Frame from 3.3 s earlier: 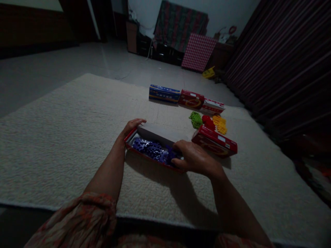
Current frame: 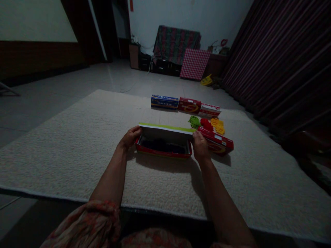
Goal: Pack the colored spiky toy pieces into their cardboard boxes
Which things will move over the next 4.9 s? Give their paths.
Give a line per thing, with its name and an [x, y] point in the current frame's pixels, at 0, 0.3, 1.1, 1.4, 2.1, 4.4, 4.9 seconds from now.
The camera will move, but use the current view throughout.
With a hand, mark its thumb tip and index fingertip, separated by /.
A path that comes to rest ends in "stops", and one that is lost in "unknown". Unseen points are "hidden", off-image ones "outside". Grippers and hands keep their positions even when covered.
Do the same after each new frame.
red and lime-green cardboard box: [164, 141] [164, 143] [162, 143] [162, 143] [162, 141] [260, 142] [261, 144]
left hand: [144, 131]/[146, 127] [143, 135]/[146, 129] [139, 141]/[146, 129] [138, 144]/[145, 129] [141, 141]/[144, 134] unknown

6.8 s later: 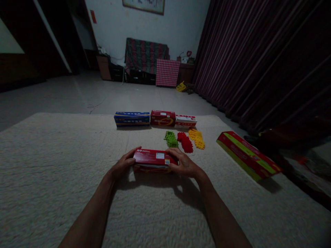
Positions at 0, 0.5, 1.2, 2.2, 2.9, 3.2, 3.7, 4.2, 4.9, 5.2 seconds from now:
left hand: [137, 160]/[141, 148] [140, 161]/[140, 143] [144, 161]/[141, 141] [142, 158]/[138, 141] [140, 156]/[140, 142] [141, 154]/[140, 142] [139, 149]/[139, 143] [140, 151]/[137, 142] [137, 159]/[138, 140] [134, 152]/[139, 148]
right hand: [170, 165]/[163, 153] [169, 162]/[163, 151] [168, 167]/[162, 153] [166, 155]/[160, 151] [166, 154]/[161, 148] [171, 153]/[167, 145] [169, 151]/[164, 145] [171, 147]/[166, 145] [173, 141]/[169, 143] [167, 145]/[164, 149]

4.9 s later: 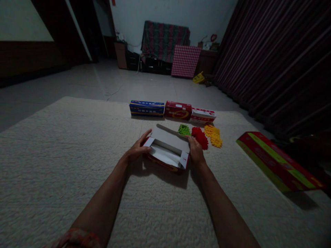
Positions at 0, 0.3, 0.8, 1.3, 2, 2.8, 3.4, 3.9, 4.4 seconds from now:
dark red cardboard box: [167, 152] [163, 157] [161, 160] [160, 160] [162, 164] stops
green square spiky piece: hidden hidden hidden [186, 140] [186, 140] [185, 140] [188, 147] [189, 150] [169, 154]
left hand: [150, 149]/[152, 130] [148, 141]/[152, 138] [148, 143]/[152, 138] [149, 143]/[151, 146] [151, 142]/[153, 149] stops
right hand: [189, 135]/[184, 136] [181, 139]/[177, 142] [177, 143]/[177, 147] [171, 154]/[166, 154] [192, 139]/[190, 134] [190, 140]/[188, 138] [190, 149]/[188, 146] [189, 154]/[187, 150] [173, 162]/[171, 154]

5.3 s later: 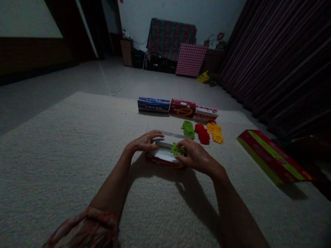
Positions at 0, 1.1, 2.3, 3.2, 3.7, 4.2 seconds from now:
green square spiky piece: [177, 149] [156, 148] [155, 151] stops
green square spiky piece: hidden hidden [188, 134] [190, 139] [191, 145] [173, 147]
left hand: [158, 149]/[164, 139] [147, 145]/[154, 138] [149, 136]/[153, 135] stops
right hand: [178, 156]/[178, 150] [158, 154]/[157, 149] [193, 135]/[191, 129] [192, 137]/[191, 137] [190, 149]/[189, 144] [177, 153]/[175, 144]

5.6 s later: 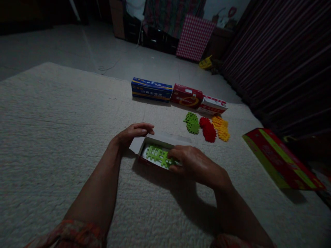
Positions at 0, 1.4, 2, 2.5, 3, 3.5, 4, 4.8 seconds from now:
solid green spiky piece: [193, 128] [193, 128] [194, 130] [189, 157] [186, 162] [184, 164] [182, 163] [185, 163]
right hand: [173, 167]/[170, 164] [193, 134]/[193, 124] [193, 134]/[193, 125] [188, 163]/[184, 149] [185, 170]/[181, 156] [185, 164]/[184, 166] [182, 164]/[182, 165] [199, 128]/[196, 126]

